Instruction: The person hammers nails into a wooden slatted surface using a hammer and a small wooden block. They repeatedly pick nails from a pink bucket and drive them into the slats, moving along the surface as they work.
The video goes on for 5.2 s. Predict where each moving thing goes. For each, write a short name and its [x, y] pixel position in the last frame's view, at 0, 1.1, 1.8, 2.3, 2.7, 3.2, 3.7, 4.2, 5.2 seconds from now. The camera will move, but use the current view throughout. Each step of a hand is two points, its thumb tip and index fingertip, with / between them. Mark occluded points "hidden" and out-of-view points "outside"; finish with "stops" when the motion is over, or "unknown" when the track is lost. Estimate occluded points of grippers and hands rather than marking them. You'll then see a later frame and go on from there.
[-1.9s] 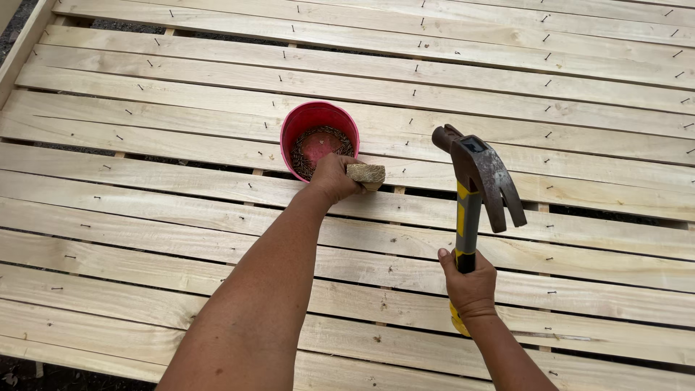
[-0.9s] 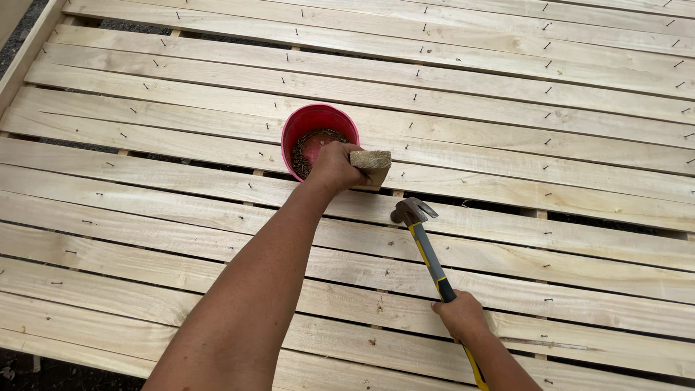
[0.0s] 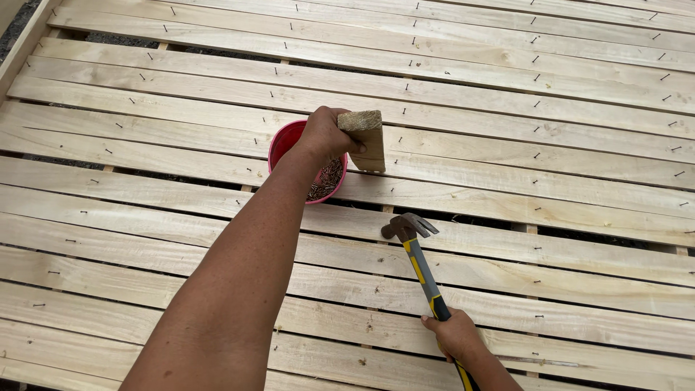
claw hammer with yellow, grey and black handle: [426, 280] [426, 201] [453, 252] [458, 256] [456, 256] [452, 253] [438, 259] stops
small wooden block: [365, 140] [367, 160] [370, 167] [371, 172] [374, 154] [374, 167] [367, 167] [374, 173] [377, 178]
left hand: [363, 150]/[360, 124] [366, 175]/[364, 151] [366, 183]/[367, 159] [366, 188]/[367, 164] [373, 166]/[369, 141] [372, 172]/[367, 153] [364, 171]/[354, 147] [370, 180]/[369, 156] [372, 189]/[375, 163]
right hand: [422, 319]/[435, 330] [415, 248]/[430, 263] [440, 287]/[450, 299] [448, 291]/[457, 302] [443, 292]/[453, 304] [437, 290]/[448, 302] [431, 297]/[441, 307] [432, 302]/[440, 314] [429, 302]/[439, 313]

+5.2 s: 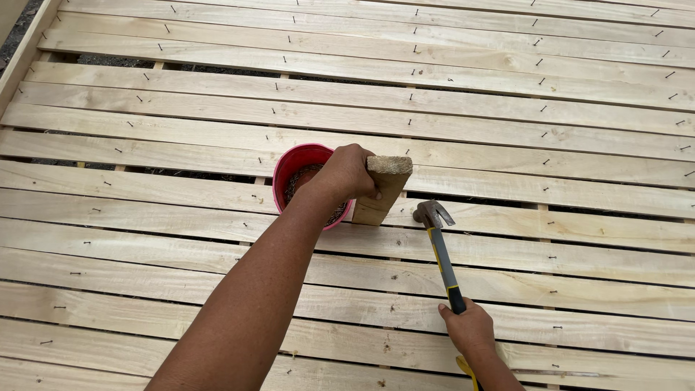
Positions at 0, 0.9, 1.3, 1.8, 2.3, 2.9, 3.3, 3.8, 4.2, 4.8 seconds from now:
claw hammer with yellow, grey and black handle: [445, 267] [440, 250] [436, 263] [469, 221] [469, 205] [430, 264] [432, 264] [436, 263] [468, 163] [450, 177]
small wooden block: [383, 188] [383, 189] [384, 190] [385, 191] [383, 190] [387, 130] [373, 141] [373, 134] [377, 132] [381, 142]
left hand: [379, 200]/[380, 173] [378, 203]/[379, 175] [379, 205]/[382, 175] [380, 206]/[383, 174] [378, 204]/[379, 177] [387, 148]/[387, 119] [370, 158]/[366, 128] [368, 148]/[360, 117] [374, 141]/[364, 113] [376, 153]/[368, 126]
right hand: [440, 307]/[450, 318] [427, 286]/[438, 300] [428, 297]/[440, 304] [438, 257]/[446, 271] [440, 251]/[450, 269] [423, 303]/[435, 312] [431, 303]/[441, 312] [429, 304]/[443, 313] [440, 212]/[453, 228] [432, 227]/[445, 243]

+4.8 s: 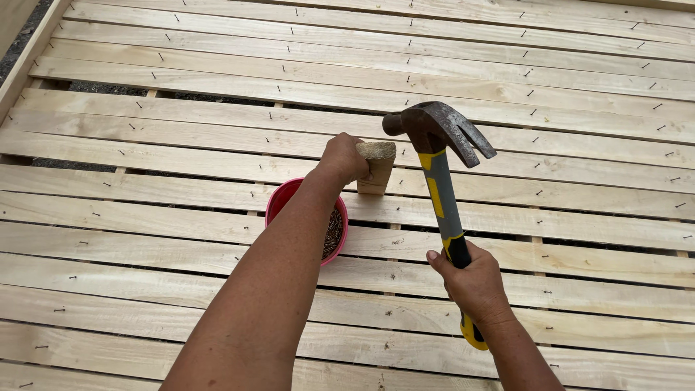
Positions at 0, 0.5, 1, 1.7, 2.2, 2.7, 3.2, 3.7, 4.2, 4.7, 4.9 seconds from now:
claw hammer with yellow, grey and black handle: [444, 204] [447, 245] [440, 246] [439, 258] [453, 235] [443, 245] [438, 260] [437, 259] [434, 274] stops
small wooden block: [376, 166] [379, 169] [380, 170] [394, 176] [388, 176] [379, 176] [384, 173] [387, 173] [384, 174] [387, 185] [388, 170]
left hand: [371, 178]/[362, 149] [375, 182]/[368, 153] [377, 186]/[370, 157] [404, 194]/[387, 176] [388, 192]/[381, 173] [383, 193]/[374, 169] [390, 187]/[380, 165] [391, 187]/[386, 156] [386, 186]/[381, 157] [392, 195]/[387, 164] [390, 185]/[385, 155]
right hand: [427, 255]/[440, 271] [440, 279]/[451, 291] [433, 288]/[444, 299] [430, 300]/[441, 306] [442, 277]/[454, 290] [433, 287]/[443, 300] [432, 301]/[442, 309] [429, 297]/[439, 309] [428, 312]/[436, 318] stops

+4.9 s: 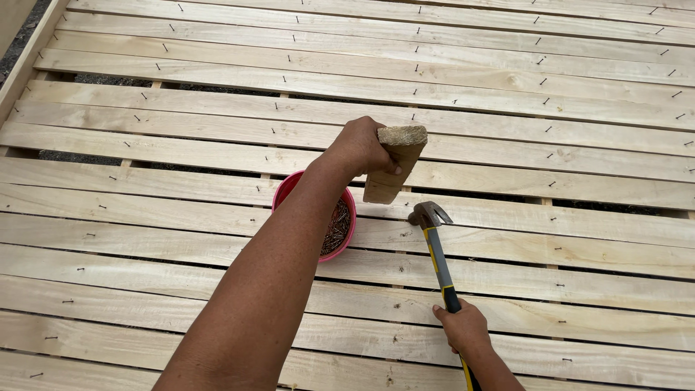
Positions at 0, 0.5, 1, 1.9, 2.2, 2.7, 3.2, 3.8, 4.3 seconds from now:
claw hammer with yellow, grey and black handle: [440, 268] [454, 230] [445, 266] [445, 266] [454, 231] [454, 226] [456, 231] [448, 248] [438, 249]
right hand: [434, 309]/[442, 316] [433, 270]/[443, 287] [440, 305]/[450, 311] [439, 303]/[447, 312] [436, 272]/[446, 286] [436, 265]/[446, 281] [439, 271]/[448, 286] [434, 276]/[443, 288] [438, 294]/[445, 299]

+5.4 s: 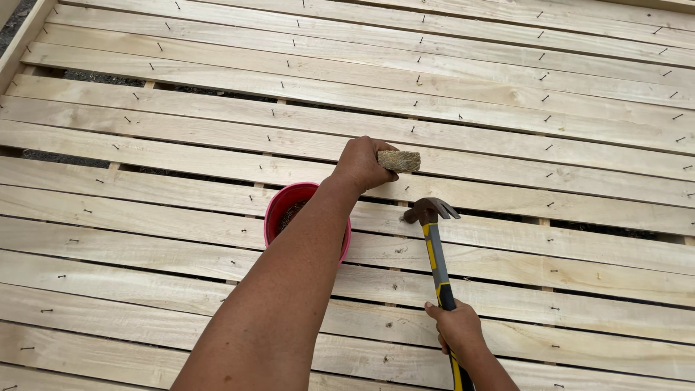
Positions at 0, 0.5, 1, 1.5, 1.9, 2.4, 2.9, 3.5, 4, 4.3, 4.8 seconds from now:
claw hammer with yellow, grey and black handle: [439, 267] [455, 230] [443, 259] [443, 258] [440, 258] [438, 255] [436, 257] [437, 255] [436, 254] [437, 250] [453, 197]
small wooden block: [397, 164] [394, 168] [392, 151] [378, 166] [395, 169] [391, 181] [392, 168] [381, 167] stops
left hand: [397, 180]/[398, 157] [395, 185]/[393, 162] [393, 168]/[391, 135] [377, 178]/[373, 150] [390, 187]/[394, 155] [381, 194]/[392, 170] [385, 183]/[390, 157] [379, 184]/[378, 154] [378, 190]/[379, 156] [376, 183]/[374, 150] [378, 181]/[377, 152]
right hand: [425, 304]/[437, 317] [441, 268]/[452, 281] [433, 298]/[441, 309] [435, 297]/[445, 308] [434, 295]/[443, 304] [430, 292]/[437, 300] [429, 301]/[437, 309] [430, 298]/[440, 305] [429, 297]/[438, 303] [430, 292]/[440, 299] [425, 247]/[440, 260]

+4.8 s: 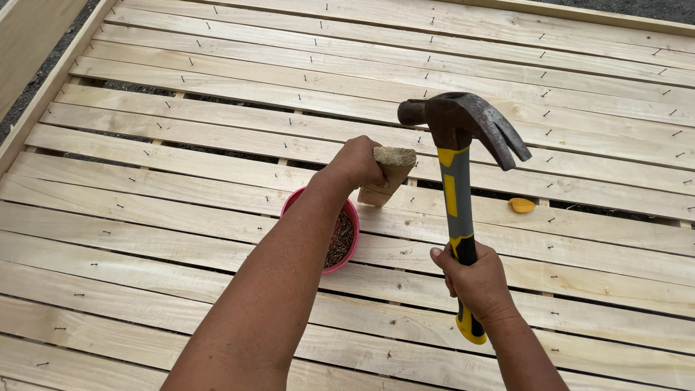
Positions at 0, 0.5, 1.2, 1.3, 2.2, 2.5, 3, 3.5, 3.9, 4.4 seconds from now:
claw hammer with yellow, grey and black handle: [457, 204] [470, 218] [458, 250] [453, 249] [456, 228] [440, 244] [442, 243] [436, 247] [440, 244] [479, 218]
left hand: [386, 189]/[386, 161] [388, 201]/[387, 177] [389, 189]/[388, 164] stops
right hand: [429, 252]/[443, 265] [439, 264]/[453, 280] [442, 288]/[453, 303] [438, 287]/[448, 302] [436, 274]/[445, 284] [426, 284]/[436, 298] [425, 283]/[433, 296] [423, 290]/[434, 299] [427, 288]/[438, 300] [436, 262]/[443, 275]

